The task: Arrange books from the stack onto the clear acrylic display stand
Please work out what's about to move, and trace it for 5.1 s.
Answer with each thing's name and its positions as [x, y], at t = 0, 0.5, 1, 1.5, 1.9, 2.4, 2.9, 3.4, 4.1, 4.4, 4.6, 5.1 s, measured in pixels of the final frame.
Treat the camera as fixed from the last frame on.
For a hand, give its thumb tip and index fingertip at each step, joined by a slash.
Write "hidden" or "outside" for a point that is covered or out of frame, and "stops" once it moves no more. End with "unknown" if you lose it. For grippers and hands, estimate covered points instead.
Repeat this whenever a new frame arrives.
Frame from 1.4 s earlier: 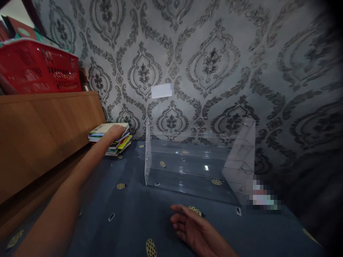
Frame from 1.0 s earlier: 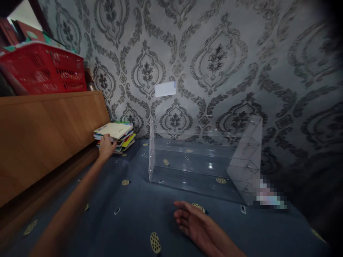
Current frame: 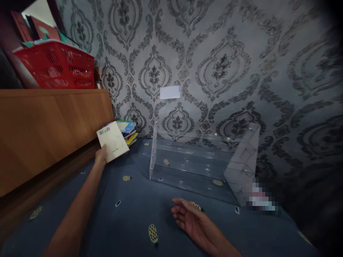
cream and green illustrated book: [113, 141] [113, 151] [116, 152] [117, 161] [135, 193] [134, 198] [144, 211] [164, 242] outside outside outside outside
left hand: [107, 145]/[107, 147] [106, 150]/[106, 150] [111, 152]/[109, 146] [110, 167]/[109, 159] [125, 204]/[129, 199] [121, 178]/[121, 177] [128, 186]/[127, 183] [145, 197]/[145, 194] [186, 207]/[187, 208] [202, 207]/[201, 209] [195, 200]/[200, 204] [192, 199]/[197, 204]
right hand: [182, 202]/[174, 201] [180, 202]/[173, 200] [180, 202]/[172, 201] [179, 202]/[172, 201] [180, 202]/[172, 200] [187, 202]/[180, 199] [203, 210]/[198, 205] [205, 211]/[198, 205] [221, 208]/[213, 203] [231, 213]/[222, 206] [232, 216]/[222, 206] [230, 218]/[222, 206]

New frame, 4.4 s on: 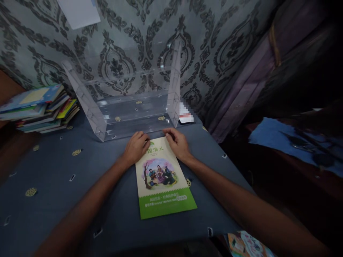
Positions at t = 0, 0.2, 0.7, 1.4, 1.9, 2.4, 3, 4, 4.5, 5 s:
cream and green illustrated book: [161, 173] [161, 174] [161, 174] [161, 174] [161, 173] [161, 174] [161, 175] [160, 167] [159, 162] [158, 164]
left hand: [148, 141]/[149, 142] [143, 138]/[148, 139] [140, 139]/[145, 140] [141, 142]/[146, 144] [134, 139]/[140, 140] [128, 145]/[133, 137] [133, 147]/[138, 141] [172, 206]/[182, 185] [174, 192]/[179, 175] [164, 144]/[168, 138]
right hand: [166, 134]/[161, 132] [167, 136]/[162, 133] [166, 138]/[162, 132] [167, 139]/[162, 138] [166, 139]/[160, 138] [132, 162]/[128, 160] [162, 148]/[154, 144] [170, 140]/[162, 137] [171, 137]/[163, 134] [173, 132]/[169, 123]

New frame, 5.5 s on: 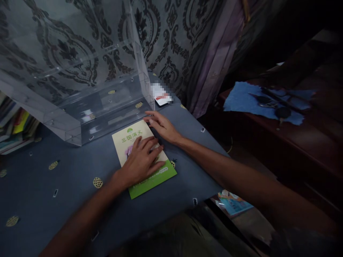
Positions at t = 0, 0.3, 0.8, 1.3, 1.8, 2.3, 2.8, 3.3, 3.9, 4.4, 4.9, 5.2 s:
cream and green illustrated book: [141, 155] [140, 152] [140, 149] [139, 149] [140, 152] [128, 165] [129, 161] [129, 161] [128, 158] [133, 162] [141, 153] [142, 154]
left hand: [164, 161]/[164, 148] [175, 182]/[173, 160] [171, 176]/[172, 163] [171, 176]/[171, 163] [173, 178]/[171, 164] [152, 158]/[147, 161] [152, 142]/[147, 140] [150, 140]/[148, 142] [150, 152]/[145, 142] [127, 161]/[121, 151] [161, 176]/[153, 159] [164, 179]/[162, 167]
right hand: [148, 120]/[143, 113] [149, 121]/[143, 113] [149, 120]/[144, 112] [151, 116]/[146, 112] [145, 123]/[139, 118] [151, 121]/[144, 120] [154, 118]/[147, 117] [158, 116]/[149, 114] [151, 129]/[144, 132] [151, 128]/[145, 129] [150, 128]/[143, 126] [152, 139]/[143, 138]

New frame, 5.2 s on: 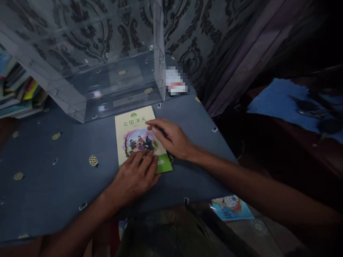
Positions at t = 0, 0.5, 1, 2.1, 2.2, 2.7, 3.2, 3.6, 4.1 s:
left hand: [158, 171]/[159, 158] [158, 172]/[159, 160] [131, 148]/[130, 134] [130, 143]/[131, 132] [130, 139]/[131, 129] [128, 126]/[134, 118] [124, 127]/[129, 119] [121, 126]/[123, 119] [120, 125]/[122, 119]
right hand: [154, 127]/[144, 125] [160, 168]/[151, 147] [162, 174]/[151, 148] [142, 119]/[136, 114] [143, 120]/[136, 114] [143, 120]/[137, 114] [144, 119]/[138, 114] [144, 119]/[138, 112] [150, 119]/[144, 112]

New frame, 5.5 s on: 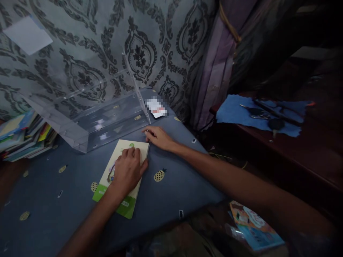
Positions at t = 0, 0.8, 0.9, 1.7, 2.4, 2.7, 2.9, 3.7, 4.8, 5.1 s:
cream and green illustrated book: [121, 175] [122, 174] [122, 175] [122, 174] [122, 173] [122, 170] [123, 170] [120, 179] [126, 168] [127, 168]
left hand: [144, 159]/[139, 155] [141, 157]/[140, 160] [141, 157]/[140, 160] [145, 171]/[143, 156] [134, 216]/[139, 178] [141, 208]/[141, 175] [141, 209]/[141, 175] [122, 172]/[112, 159] [127, 187]/[129, 179] [98, 168]/[106, 161]
right hand: [145, 133]/[139, 133] [145, 129]/[140, 130] [145, 129]/[140, 131] [144, 136]/[142, 140] [144, 138]/[142, 141] [142, 140]/[139, 142] [142, 142]/[138, 142] [141, 159]/[133, 146] [147, 142]/[139, 145] [147, 143]/[139, 147]

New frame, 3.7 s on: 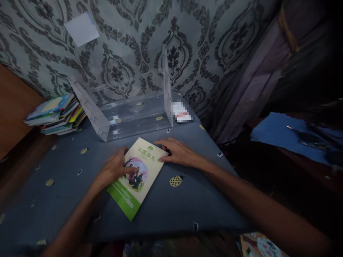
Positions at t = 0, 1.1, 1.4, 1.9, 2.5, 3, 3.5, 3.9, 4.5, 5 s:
cream and green illustrated book: [136, 173] [143, 164] [144, 164] [143, 160] [143, 165] [140, 163] [142, 163] [141, 162] [139, 163] [130, 169]
left hand: [138, 167]/[130, 152] [143, 183]/[145, 176] [117, 157]/[124, 153] [114, 148]/[121, 147] [114, 146]/[118, 143] [118, 149]/[122, 145] [151, 153]/[155, 146] [163, 169]/[171, 162] [165, 192]/[166, 191] [124, 176]/[123, 167]
right hand: [158, 159]/[152, 144] [168, 144]/[158, 145] [167, 144]/[159, 147] [117, 186]/[113, 180] [121, 153]/[121, 149] [149, 148]/[148, 146] [166, 143]/[160, 144] [167, 143]/[161, 145] [168, 150]/[166, 152] [152, 191]/[153, 193]

